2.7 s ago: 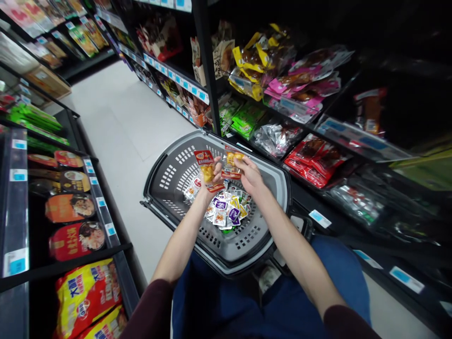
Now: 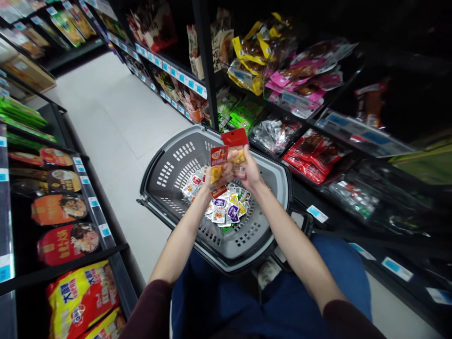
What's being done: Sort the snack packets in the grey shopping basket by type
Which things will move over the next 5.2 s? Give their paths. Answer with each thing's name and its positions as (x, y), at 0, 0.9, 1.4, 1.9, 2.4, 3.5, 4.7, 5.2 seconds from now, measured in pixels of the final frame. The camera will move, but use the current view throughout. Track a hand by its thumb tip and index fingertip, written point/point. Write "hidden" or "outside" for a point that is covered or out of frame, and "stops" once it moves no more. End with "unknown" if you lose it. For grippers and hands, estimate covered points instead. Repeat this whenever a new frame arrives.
red snack packet with yellow contents: (218, 169) (207, 168) (204, 169) (205, 170) (213, 168) (222, 159) (205, 164) (207, 162)
red snack packet with yellow contents: hidden (245, 150) (246, 149) (245, 150) (246, 150) (248, 151) (232, 158) (211, 171)
left hand: (224, 157)/(232, 160) (207, 154)/(219, 147) (213, 160)/(221, 152) (214, 157)/(220, 155) (215, 155)/(216, 151) (213, 152)/(211, 154) (202, 152)/(210, 153) (208, 155)/(215, 158)

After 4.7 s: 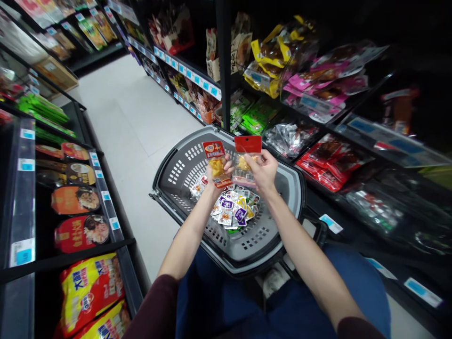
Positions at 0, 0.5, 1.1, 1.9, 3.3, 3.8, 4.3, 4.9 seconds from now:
red snack packet with yellow contents: (217, 164) (219, 162) (230, 164) (236, 161) hidden hidden hidden hidden
red snack packet with yellow contents: (246, 159) (224, 171) (232, 160) (240, 154) outside outside outside outside
left hand: (215, 152)/(223, 154) (220, 155)/(227, 159) (218, 150)/(236, 157) (236, 160)/(233, 155) (261, 190)/(258, 194) (259, 191)/(256, 193) (245, 191)/(248, 190) (243, 205)/(242, 200)
right hand: (245, 156)/(251, 154) (223, 168)/(222, 161) (224, 163)/(230, 157) (228, 162)/(238, 154) outside outside outside (261, 283)/(259, 258)

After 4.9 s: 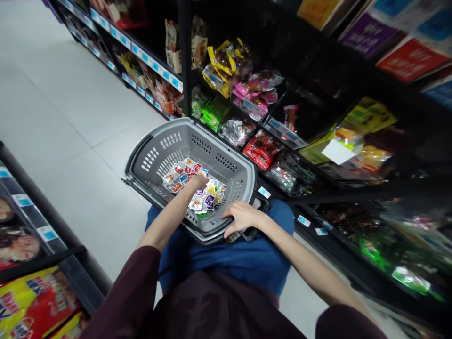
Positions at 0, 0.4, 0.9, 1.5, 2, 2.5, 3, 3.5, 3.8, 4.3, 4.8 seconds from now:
purple and white snack packet: hidden hidden hidden hidden (205, 165) (196, 163) (201, 161) (199, 165) (205, 160) (210, 152) (208, 152)
purple and white snack packet: hidden hidden hidden hidden (212, 155) (207, 157) (219, 157) (214, 164) (218, 159) (228, 154) (227, 156)
left hand: (207, 189)/(206, 186) (214, 192)/(213, 188) (220, 208)/(220, 203) (209, 196)/(211, 194) (205, 161)/(201, 158) (199, 156)/(197, 157) (200, 155)/(194, 153) (202, 152)/(195, 155) (211, 160)/(208, 146) (210, 158)/(202, 136) (209, 157)/(200, 136)
right hand: (224, 236)/(222, 222) (242, 241)/(229, 233) (252, 259)/(238, 249) (240, 241)/(230, 233) (221, 158)/(218, 159) (213, 193)/(212, 187) (218, 163)/(218, 160) (214, 166)/(211, 166) (218, 162)/(216, 163) (227, 157)/(227, 155) (226, 159)/(226, 156)

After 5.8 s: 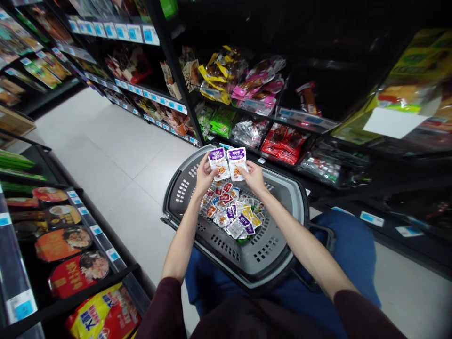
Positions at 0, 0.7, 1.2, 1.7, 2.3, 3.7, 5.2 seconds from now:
purple and white snack packet: (219, 163) (193, 170) (193, 170) (193, 170) (192, 169) (207, 168) (226, 173)
purple and white snack packet: (237, 163) (237, 166) (237, 167) (242, 169) (259, 165) (228, 167) (230, 170)
left hand: (220, 169)/(210, 151) (178, 166)/(198, 169) (177, 166)/(199, 170) (181, 162)/(197, 169) (180, 159)/(195, 167) (206, 165)/(210, 161) (229, 182)/(224, 166)
right hand: (237, 167)/(237, 163) (236, 170)/(237, 165) (236, 170)/(237, 165) (245, 165)/(240, 168) (248, 163)/(240, 157) (231, 171)/(236, 169) (229, 168)/(232, 163)

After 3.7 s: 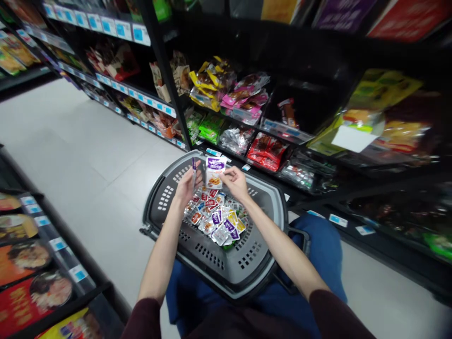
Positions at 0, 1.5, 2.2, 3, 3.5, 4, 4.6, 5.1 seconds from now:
purple and white snack packet: (194, 172) (213, 178) (221, 170) outside hidden hidden hidden hidden
purple and white snack packet: (215, 172) (217, 176) (223, 169) outside hidden hidden hidden hidden
left hand: (194, 170)/(198, 165) (216, 187)/(211, 171) (211, 182)/(205, 164) (208, 189)/(216, 181) (208, 187)/(217, 179) unknown
right hand: (218, 176)/(223, 175) (216, 174)/(220, 169) (221, 166)/(226, 161) outside outside (223, 191)/(220, 189) (227, 222)/(221, 217) (233, 235)/(227, 231)

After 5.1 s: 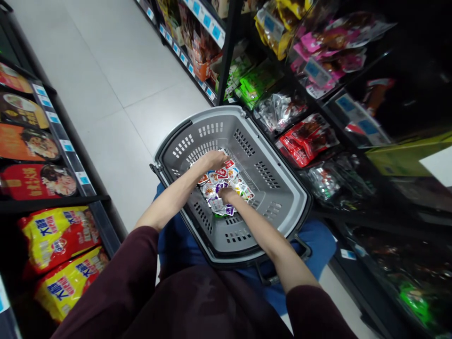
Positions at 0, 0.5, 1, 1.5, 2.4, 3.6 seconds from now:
purple and white snack packet: hidden hidden hidden (243, 175) (256, 133) (249, 123)
purple and white snack packet: hidden hidden (233, 197) (246, 173) (264, 140) (267, 136)
left hand: (224, 164)/(225, 161) (224, 164)/(225, 161) (223, 162)/(225, 160) (243, 176)/(243, 172) (259, 139)/(253, 139) (252, 130)/(249, 129)
right hand: (227, 205)/(222, 198) (225, 209)/(221, 201) (233, 197)/(229, 193) (242, 177)/(241, 166) (263, 144)/(257, 140) (270, 138)/(262, 133)

